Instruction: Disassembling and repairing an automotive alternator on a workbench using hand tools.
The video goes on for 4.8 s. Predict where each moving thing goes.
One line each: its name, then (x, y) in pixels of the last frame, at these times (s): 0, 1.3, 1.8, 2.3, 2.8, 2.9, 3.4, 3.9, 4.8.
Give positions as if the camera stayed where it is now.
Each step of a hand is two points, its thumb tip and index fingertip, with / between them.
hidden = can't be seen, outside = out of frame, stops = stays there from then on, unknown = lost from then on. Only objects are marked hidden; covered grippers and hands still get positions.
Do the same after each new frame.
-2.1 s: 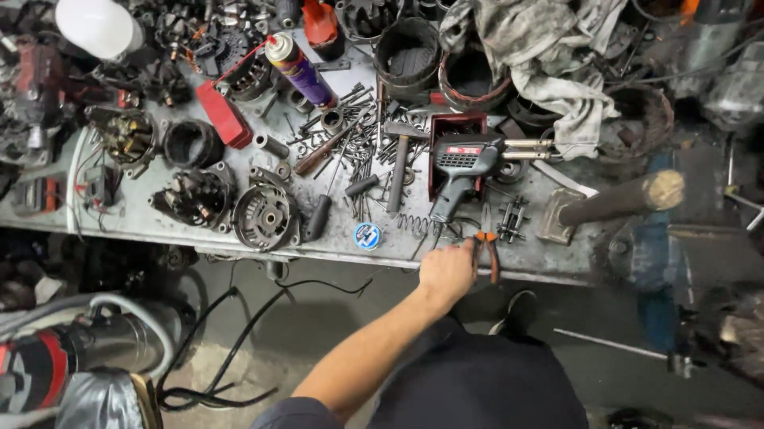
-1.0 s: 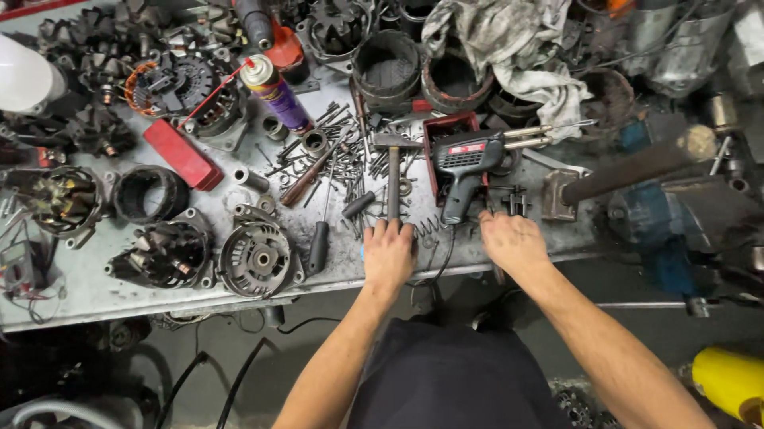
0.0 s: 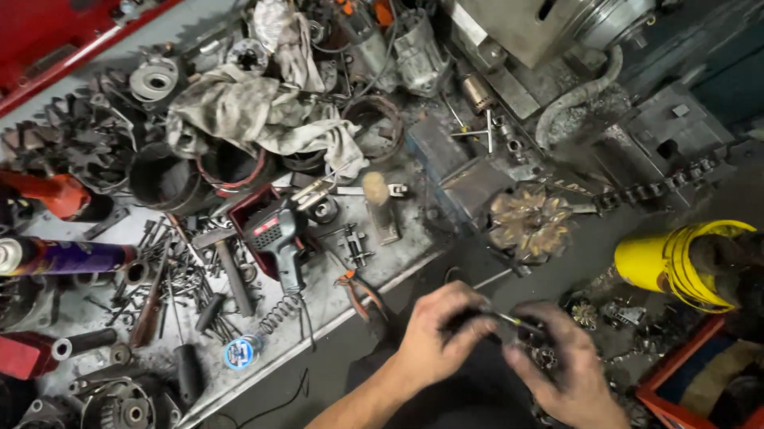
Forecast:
side cutters with black and yellow handles: (513, 322) (592, 259) (591, 244) (581, 238) (589, 208) (591, 202) (623, 198) (628, 194) (639, 186)
left hand: (492, 326)/(488, 312) (528, 246)/(532, 233) (501, 240)/(490, 197) (457, 267)/(452, 256) (440, 286)/(438, 271) (436, 293)/(438, 278) (416, 314)/(414, 297) (407, 320)/(407, 304) (430, 292)/(431, 276)
right hand: (514, 355)/(512, 319) (615, 279)/(607, 255) (633, 264)/(618, 232) (638, 273)/(623, 242) (603, 250)/(623, 265) (607, 249)/(621, 257) (653, 237)/(679, 228) (634, 215)/(646, 217) (644, 213)/(678, 235)

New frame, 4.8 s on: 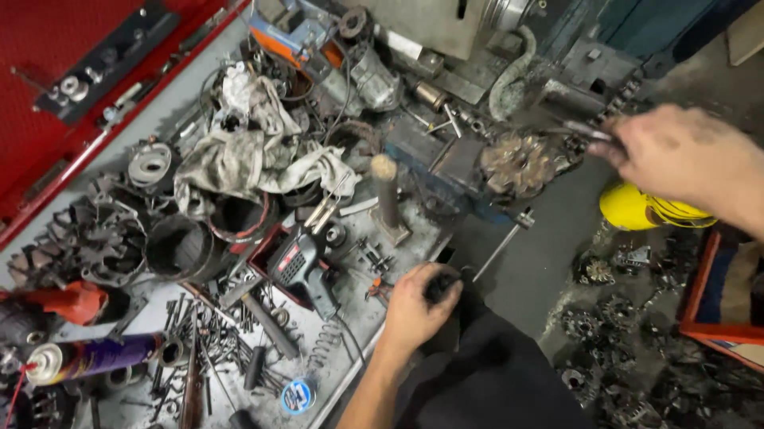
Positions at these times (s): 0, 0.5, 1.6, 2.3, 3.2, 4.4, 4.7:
side cutters with black and yellow handles: (591, 132) (595, 159) (580, 149) (590, 156) (598, 163) (588, 159) (588, 170)
left hand: (455, 289)/(450, 275) (500, 156)/(501, 135) (517, 162)/(488, 161) (507, 149)/(500, 163) (483, 159)/(476, 162) (517, 119)/(524, 111) (499, 101)/(487, 101)
right hand: (605, 152)/(641, 160) (608, 171)/(605, 159) (596, 160)/(584, 152) (602, 168)/(593, 161) (609, 173)/(598, 168) (604, 170)/(593, 168) (605, 182)/(587, 171)

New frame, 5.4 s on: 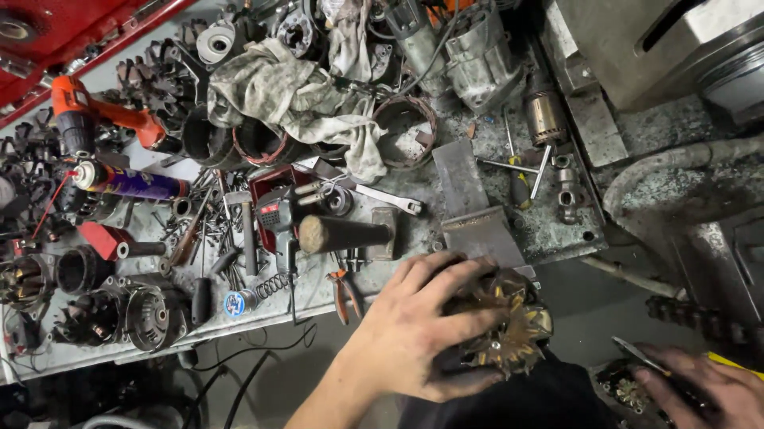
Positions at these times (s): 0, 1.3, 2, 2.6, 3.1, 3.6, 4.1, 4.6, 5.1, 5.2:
side cutters with black and yellow handles: (648, 361) (567, 318) (588, 312) (614, 338) (619, 358) (593, 359) (619, 369) (618, 373) (595, 346) (582, 340)
left hand: (493, 377)/(506, 309) (445, 372)/(437, 353) (467, 373)/(462, 358) (509, 386)/(477, 320) (508, 391)/(495, 338) (497, 378)/(463, 314) (453, 354)/(440, 329) (425, 365)/(416, 354) (411, 379)/(408, 364) (407, 382)/(407, 366)
right hand: (647, 382)/(648, 355) (623, 345)/(580, 311) (636, 329)/(606, 296) (655, 375)/(632, 313) (650, 404)/(628, 353) (631, 374)/(597, 362) (643, 418)/(623, 372) (630, 400)/(617, 384) (629, 421)/(627, 354) (612, 421)/(612, 338)

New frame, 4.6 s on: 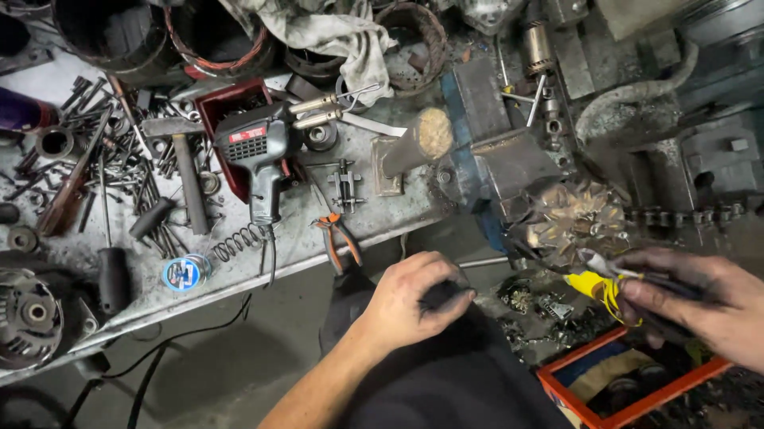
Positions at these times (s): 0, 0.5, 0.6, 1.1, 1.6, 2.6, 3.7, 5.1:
side cutters with black and yellow handles: (615, 272) (611, 249) (606, 244) (608, 239) (623, 228) hidden (606, 248) (664, 284)
left hand: (464, 294)/(458, 283) (444, 312)/(441, 297) (439, 316)/(438, 300) (417, 321)/(416, 302) (393, 317)/(395, 299) (384, 310)/(386, 294) (395, 306)/(398, 291) (580, 227)/(559, 228)
right hand: (631, 290)/(612, 281) (646, 305)/(643, 250) (639, 307)/(638, 237) (649, 298)/(635, 234) (668, 276)/(648, 223) (661, 275)/(667, 250) (627, 308)/(641, 259) (670, 307)/(672, 281)

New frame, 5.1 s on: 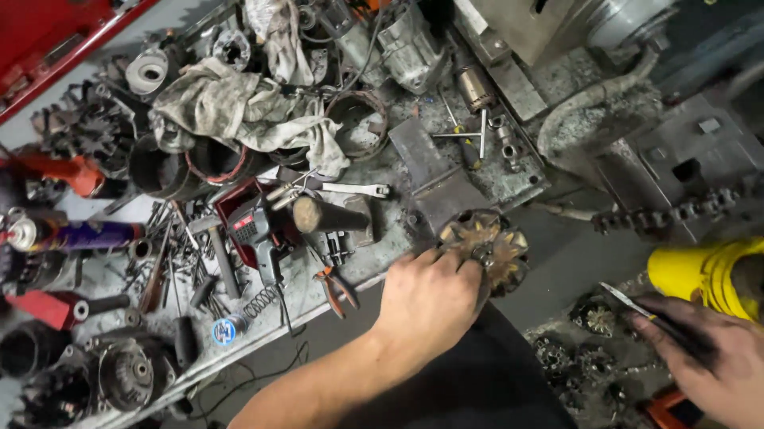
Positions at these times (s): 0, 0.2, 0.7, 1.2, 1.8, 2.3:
side cutters with black and yellow handles: (635, 306) (635, 281) (634, 264) (626, 261) (622, 242) (614, 252)
left hand: (478, 274)/(460, 278) (485, 275)/(464, 281) (492, 278)/(468, 252) (515, 261)/(472, 258) (434, 269)/(411, 267) (500, 288)/(486, 288)
right hand: (645, 330)/(643, 302) (648, 303)/(639, 279) (651, 286)/(641, 264) (648, 283)/(637, 267) (640, 261)/(627, 244) (635, 269)/(620, 254)

